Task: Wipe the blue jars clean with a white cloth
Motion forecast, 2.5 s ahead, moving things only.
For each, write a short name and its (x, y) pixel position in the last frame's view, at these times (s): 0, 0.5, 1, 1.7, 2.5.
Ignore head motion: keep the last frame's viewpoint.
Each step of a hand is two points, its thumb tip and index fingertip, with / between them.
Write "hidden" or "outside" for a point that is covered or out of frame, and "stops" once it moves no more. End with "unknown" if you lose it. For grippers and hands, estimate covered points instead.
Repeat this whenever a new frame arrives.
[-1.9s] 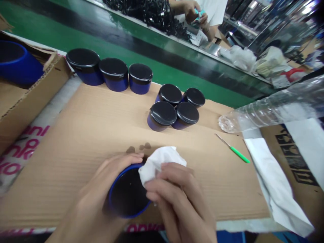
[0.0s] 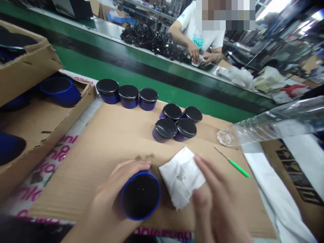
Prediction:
white cloth: (182, 177) (192, 173) stops
blue jar with black lid: (140, 195) (143, 212) (147, 221) (145, 214) (154, 219)
left hand: (141, 194)/(147, 169) (151, 213)/(149, 171) (159, 210)/(154, 170) (151, 217)/(151, 178) (152, 212)/(163, 182)
right hand: (193, 184)/(195, 156) (153, 200)/(151, 164) (159, 200)/(153, 178) (140, 238)/(156, 166) outside/(166, 174)

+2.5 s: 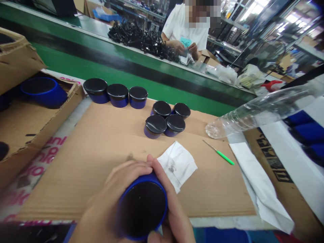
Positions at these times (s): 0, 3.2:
blue jar with black lid: (143, 206) (164, 229)
left hand: (142, 201)/(151, 172) (145, 204)/(164, 188)
right hand: (141, 236)/(153, 165) outside/(177, 201)

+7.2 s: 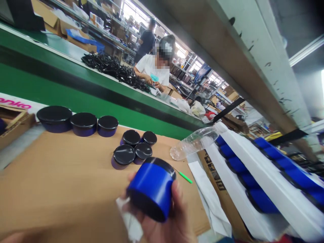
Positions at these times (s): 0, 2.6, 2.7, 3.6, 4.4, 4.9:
blue jar with black lid: (151, 189) (127, 105) stops
blue jar with black lid: (149, 139) hidden (145, 137) (132, 178) (139, 175) (140, 177)
right hand: (178, 182)/(141, 173) (136, 131)/(137, 126) (142, 138)/(141, 132) (160, 156)/(137, 150) (150, 164)/(144, 156) (129, 193)/(141, 163)

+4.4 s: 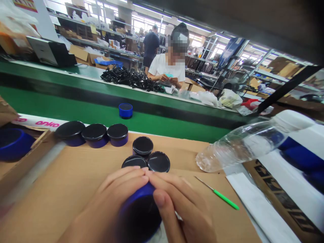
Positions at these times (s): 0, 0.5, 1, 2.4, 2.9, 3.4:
blue jar with black lid: (140, 211) (141, 215) (142, 213) (124, 201) (124, 205) (128, 209)
left hand: (140, 222)/(148, 182) (127, 214)/(149, 184) (134, 217)/(148, 184) (128, 203)/(128, 166) (130, 225)/(134, 173) (137, 232)/(139, 175)
right hand: (157, 191)/(148, 178) outside/(146, 187) (147, 207)/(148, 186) unknown

